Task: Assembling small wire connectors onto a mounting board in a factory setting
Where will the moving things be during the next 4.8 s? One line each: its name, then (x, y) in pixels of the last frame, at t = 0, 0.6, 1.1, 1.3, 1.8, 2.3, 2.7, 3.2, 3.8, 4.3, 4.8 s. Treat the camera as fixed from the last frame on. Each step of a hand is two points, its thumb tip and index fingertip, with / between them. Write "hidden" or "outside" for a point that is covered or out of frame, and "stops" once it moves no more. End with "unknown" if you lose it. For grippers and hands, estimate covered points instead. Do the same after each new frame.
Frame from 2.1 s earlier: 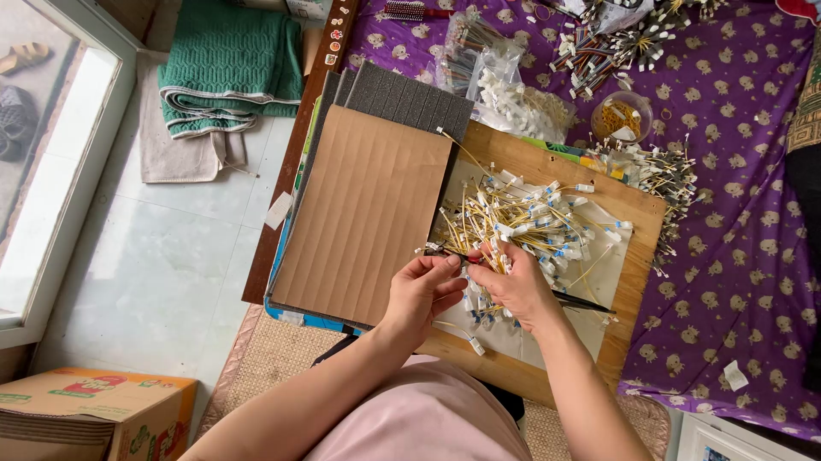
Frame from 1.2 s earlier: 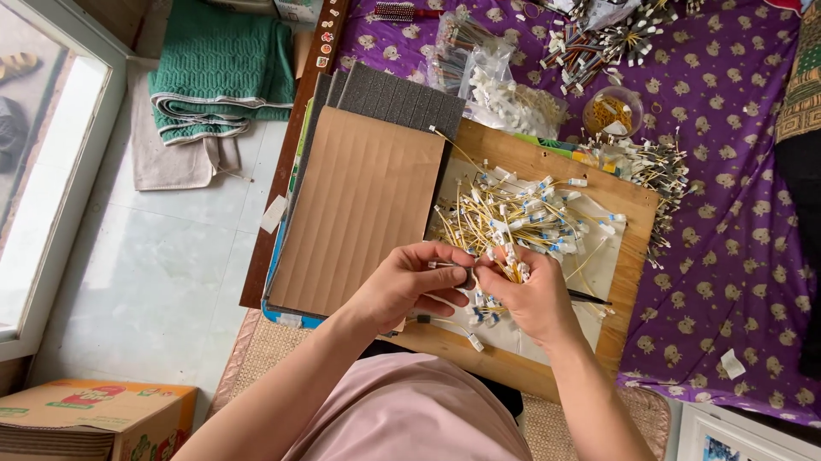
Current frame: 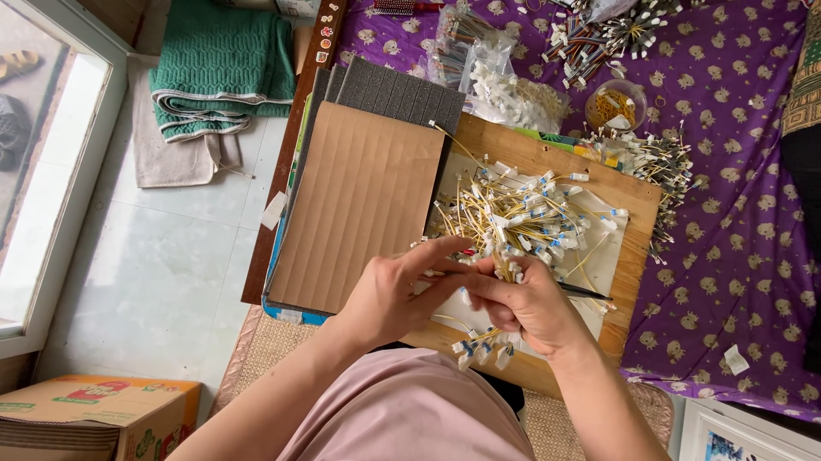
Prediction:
bundle of yellow wires with white connectors: (505, 273) (534, 274) (596, 287) (596, 293) (591, 283) (574, 273) (562, 277) (539, 285) (541, 260) (504, 254) (486, 253)
gray foam sheet with brown backing paper: (358, 192) (358, 192) (358, 192) (358, 192) (366, 200) (341, 180) (251, 222) (303, 249) (342, 256) (345, 255) (339, 244)
small gray foam piece: hidden hidden hidden hidden hidden hidden hidden hidden hidden (379, 172) (359, 182)
single yellow wire with foam wrap: (446, 266) (445, 254) (457, 309) (464, 323) (464, 323) hidden hidden hidden hidden hidden hidden
left hand: (463, 280)/(472, 243) (444, 261)/(443, 250) (454, 316)/(465, 304) (448, 320)/(451, 306) (403, 174)/(416, 110) (263, 121)/(286, 107) (95, 221)/(128, 110) (304, 153)/(334, 161) (372, 178)/(385, 161) (372, 188)/(367, 173) (398, 203)/(381, 179)
right hand: (463, 279)/(461, 282) (505, 254)/(485, 239) (583, 243)/(552, 247) (583, 252)/(551, 254) (567, 261)/(550, 245) (560, 252)/(546, 229) (565, 238)/(538, 234) (524, 267)/(513, 233) (505, 253)/(503, 251) (469, 255)/(468, 256) (455, 252)/(456, 251)

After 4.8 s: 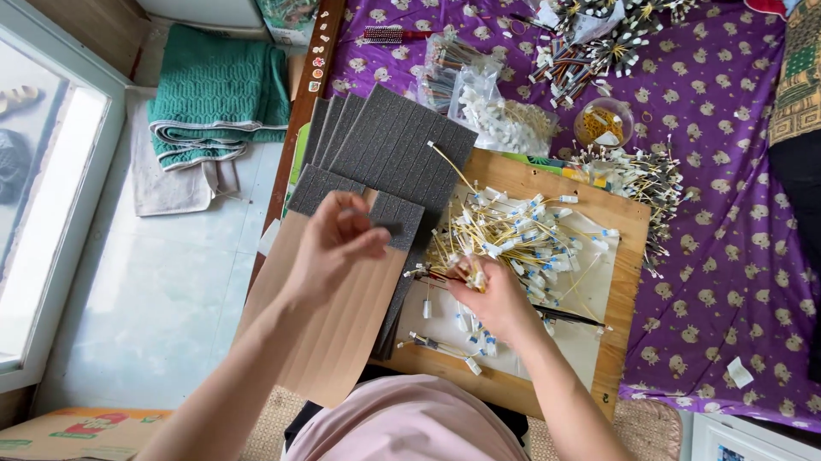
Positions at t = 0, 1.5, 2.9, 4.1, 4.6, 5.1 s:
bundle of yellow wires with white connectors: (476, 279) (499, 281) (490, 303) (464, 272) (475, 272) (477, 270)
small gray foam piece: (346, 215) (450, 274) (441, 310) hidden hidden hidden
single yellow wire with foam wrap: hidden hidden (435, 313) (413, 362) stops
left hand: (385, 235)/(368, 210) (412, 258)/(447, 288) (445, 322)/(453, 262) (366, 228)/(373, 203) (369, 230)/(378, 185) (372, 234)/(357, 197)
right hand: (445, 279)/(447, 278) (458, 295)/(460, 289) (447, 310)/(448, 311) (436, 277)/(437, 273) (446, 287)/(449, 282) (449, 286)/(450, 279)

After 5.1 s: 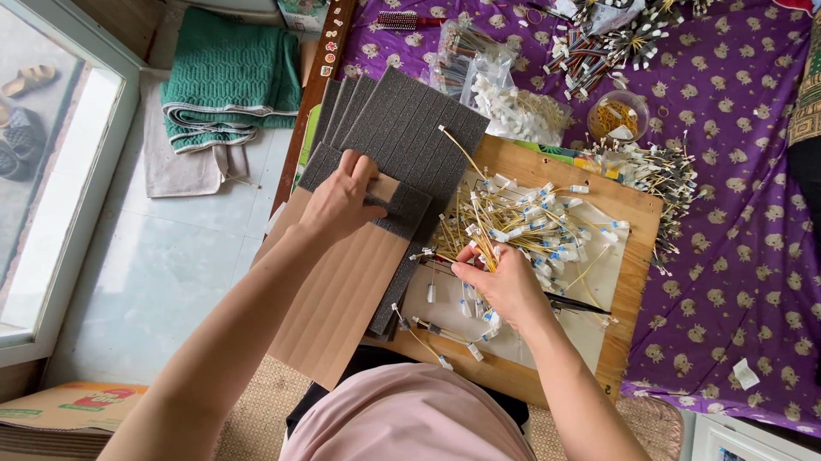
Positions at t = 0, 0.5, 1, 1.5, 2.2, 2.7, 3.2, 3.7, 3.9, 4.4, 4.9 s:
bundle of yellow wires with white connectors: (488, 256) (490, 258) (492, 257) (497, 256) (510, 266) (507, 272) (505, 277) (488, 321) (490, 304) (491, 287) (507, 277)
small gray foam piece: (372, 183) (437, 272) (447, 268) (449, 264) (450, 274) (452, 271) (451, 289) hidden hidden hidden hidden
single yellow wire with foam wrap: hidden hidden hidden hidden (443, 266) (452, 274) (445, 291) (438, 263) (430, 258) (438, 265) (435, 327)
left hand: (383, 217)/(370, 179) (425, 278)/(423, 276) (441, 275)/(436, 276) (439, 261)/(450, 286) (452, 290)/(454, 246) (436, 267)/(439, 217) (456, 301)/(468, 242) (413, 251)/(417, 241) (397, 244)/(402, 233) (419, 268)/(431, 264) (423, 321)/(429, 312)
right hand: (459, 270)/(459, 264) (456, 270)/(458, 264) (456, 267)/(458, 260) (464, 270)/(468, 269) (468, 276)/(468, 274) (464, 284)/(470, 285) (466, 284)/(467, 291) (473, 268)/(455, 298) (473, 274)/(472, 295) (471, 282)/(465, 248) (474, 281)/(473, 275)

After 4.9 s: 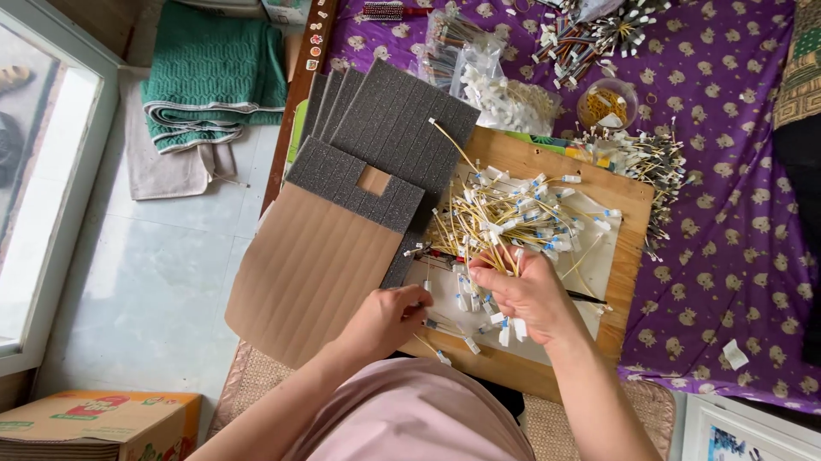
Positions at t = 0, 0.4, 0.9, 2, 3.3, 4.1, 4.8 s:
bundle of yellow wires with white connectors: (505, 270) (488, 268) (503, 263) (477, 253) (484, 250) (486, 248) (500, 245)
small gray foam piece: hidden hidden hidden hidden (434, 269) (444, 261) (458, 272)
left hand: (422, 317)/(427, 307) (444, 253)/(442, 248) (413, 239)/(412, 232) (385, 213)/(395, 179) (424, 275)/(424, 266) (444, 264)/(439, 268) (445, 278)/(437, 279)
right hand: (472, 275)/(471, 269) (449, 278)/(454, 273) (462, 269)/(466, 268) (451, 259)/(454, 256) (452, 261)/(459, 252) (454, 259)/(459, 252) (473, 255)/(473, 255)

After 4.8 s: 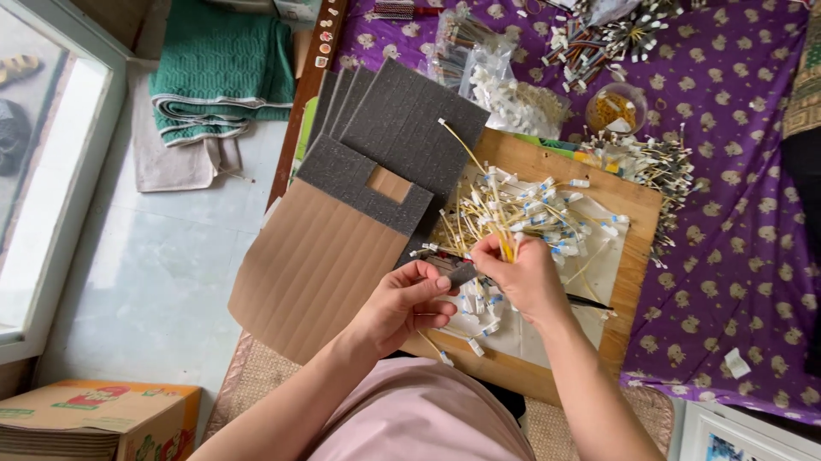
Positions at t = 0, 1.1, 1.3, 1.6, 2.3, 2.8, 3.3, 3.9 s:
bundle of yellow wires with white connectors: (505, 248) (489, 255) (489, 255) (489, 254) (498, 250) (509, 261) (507, 272) (496, 273)
left hand: (449, 280)/(441, 281) (445, 277)/(439, 277) (446, 278)/(440, 278) (447, 277)/(439, 277) (448, 267)/(448, 292) (463, 290)/(464, 251) (428, 243)/(441, 228) (463, 292)/(464, 259)
right hand: (477, 258)/(478, 258) (462, 265)/(462, 259) (461, 264)/(462, 259) (461, 264)/(462, 258) (468, 264)/(472, 266) (466, 274)/(469, 273) (465, 279)/(471, 282) (458, 285)/(459, 287)

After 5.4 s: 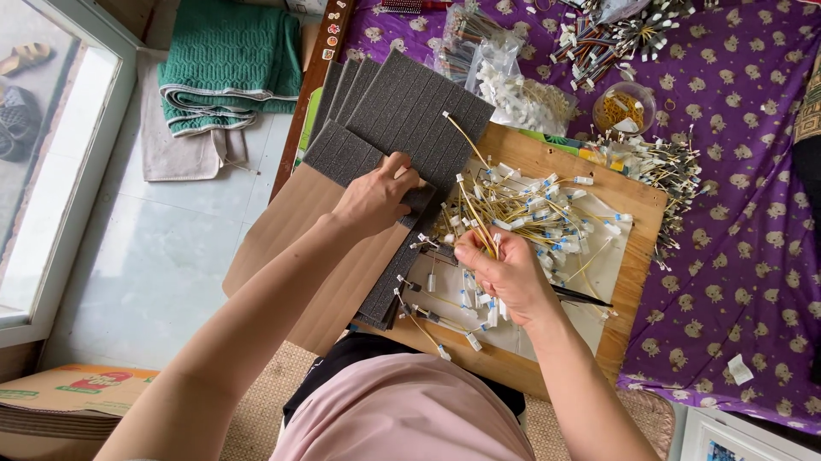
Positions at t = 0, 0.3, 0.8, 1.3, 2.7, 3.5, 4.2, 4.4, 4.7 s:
bundle of yellow wires with white connectors: (489, 247) (488, 249) (496, 247) (481, 243) (483, 258) (482, 259) (492, 256) (503, 249) (506, 260)
small gray foam piece: hidden (412, 196) (423, 184) (428, 249) (438, 253) (447, 258) (449, 259) (452, 250) (456, 255)
left hand: (407, 212)/(411, 186) (406, 210)/(404, 188) (426, 200)/(406, 170) (426, 252)/(407, 219) (425, 247)/(416, 245) (445, 265)/(434, 268) (461, 276)/(454, 283) (469, 289)/(463, 294) (443, 261)/(451, 284)
right hand: (455, 249)/(460, 251) (469, 246)/(460, 251) (453, 241)/(456, 235) (444, 237)/(446, 235) (458, 267)/(459, 260) (463, 264)/(464, 258) (460, 252)/(470, 253) (471, 247)/(476, 248) (463, 259)/(472, 260)

